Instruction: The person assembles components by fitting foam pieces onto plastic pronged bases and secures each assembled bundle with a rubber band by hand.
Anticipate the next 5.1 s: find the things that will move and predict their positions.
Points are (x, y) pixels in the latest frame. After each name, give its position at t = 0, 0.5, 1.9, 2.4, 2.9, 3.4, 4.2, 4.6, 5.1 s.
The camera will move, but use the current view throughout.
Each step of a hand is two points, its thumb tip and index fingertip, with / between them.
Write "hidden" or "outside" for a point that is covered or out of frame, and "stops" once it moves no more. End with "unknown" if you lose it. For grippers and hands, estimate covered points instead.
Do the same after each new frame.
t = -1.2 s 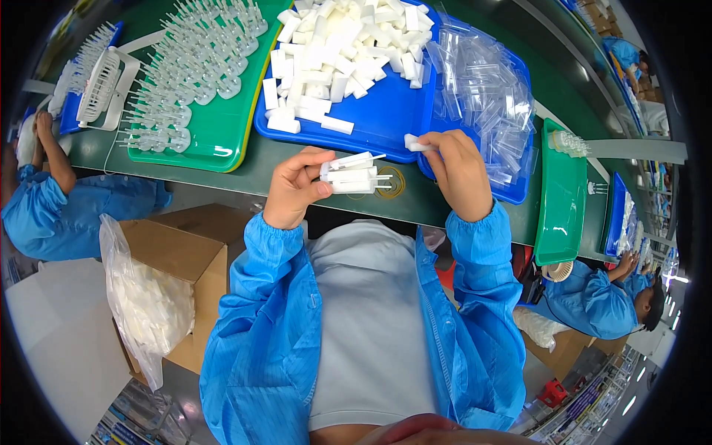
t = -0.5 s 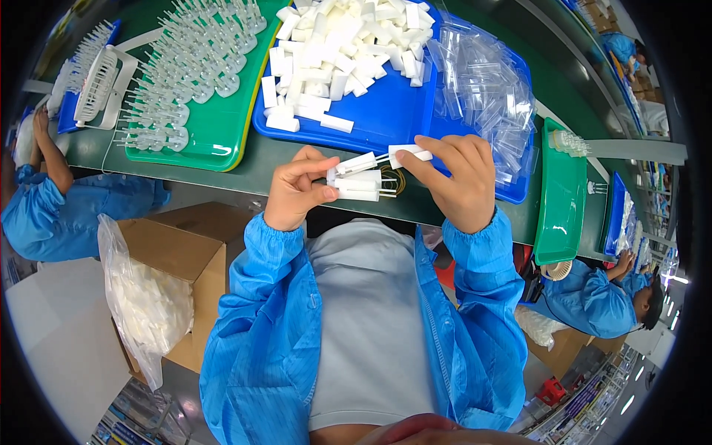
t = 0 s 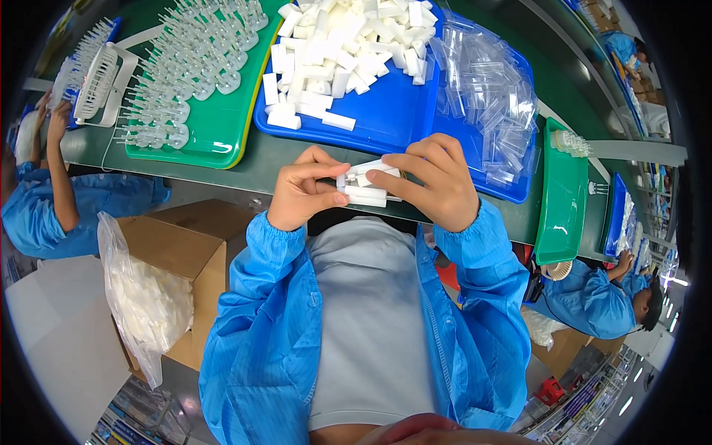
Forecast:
plastic pronged base with foam pieces: (359, 186) (355, 191) (338, 158) (349, 162) (354, 168) (356, 173) stops
white foam piece: (378, 177) (365, 184) hidden hidden hidden hidden hidden hidden hidden
clear plastic sleeve: hidden hidden hidden (444, 133) (393, 153) (380, 163) (373, 173) (393, 167) (386, 169)
left hand: (345, 201)/(346, 165) (339, 204)/(342, 168) (312, 167)/(317, 143) (330, 175)/(337, 144) (340, 186)/(343, 148) (346, 187)/(354, 154) (358, 187)/(354, 163) stops
right hand: (400, 185)/(379, 174) (381, 188)/(360, 179) (485, 116)/(498, 88) (458, 143)/(466, 123) (400, 161)/(407, 139) (390, 172)/(388, 141) (390, 181)/(380, 157) (405, 177)/(406, 163) (402, 176)/(396, 153)

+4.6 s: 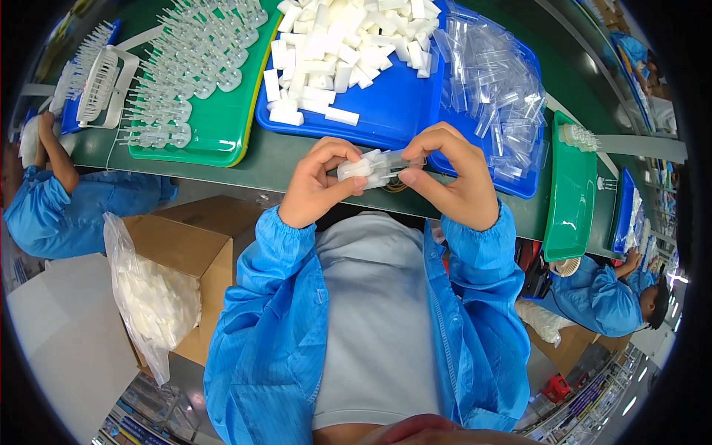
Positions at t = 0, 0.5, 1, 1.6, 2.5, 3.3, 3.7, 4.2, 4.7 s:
plastic pronged base with foam pieces: (363, 171) (363, 169) (358, 172) (358, 176) (369, 201) (377, 193) (373, 194) (368, 197) (370, 199)
clear plastic sleeve: (397, 162) (390, 164) (385, 170) (379, 173) (377, 185) hidden hidden hidden hidden
clear plastic sleeve: hidden hidden hidden hidden hidden hidden (444, 163) (400, 189) (404, 197)
left hand: (363, 183)/(360, 160) (364, 180)/(363, 160) (361, 181)/(362, 161) (366, 176)/(366, 165) (330, 181)/(354, 171) (364, 205)/(366, 176) (360, 212)/(361, 176) (363, 217)/(360, 182) (370, 215)/(371, 189)
right hand: (409, 173)/(411, 159) (407, 171)/(400, 149) (400, 180)/(399, 159) (396, 183)/(399, 168) (393, 198)/(392, 177) (485, 127)/(496, 96) (444, 170)/(456, 128) (398, 205)/(405, 170) (401, 210)/(409, 174)

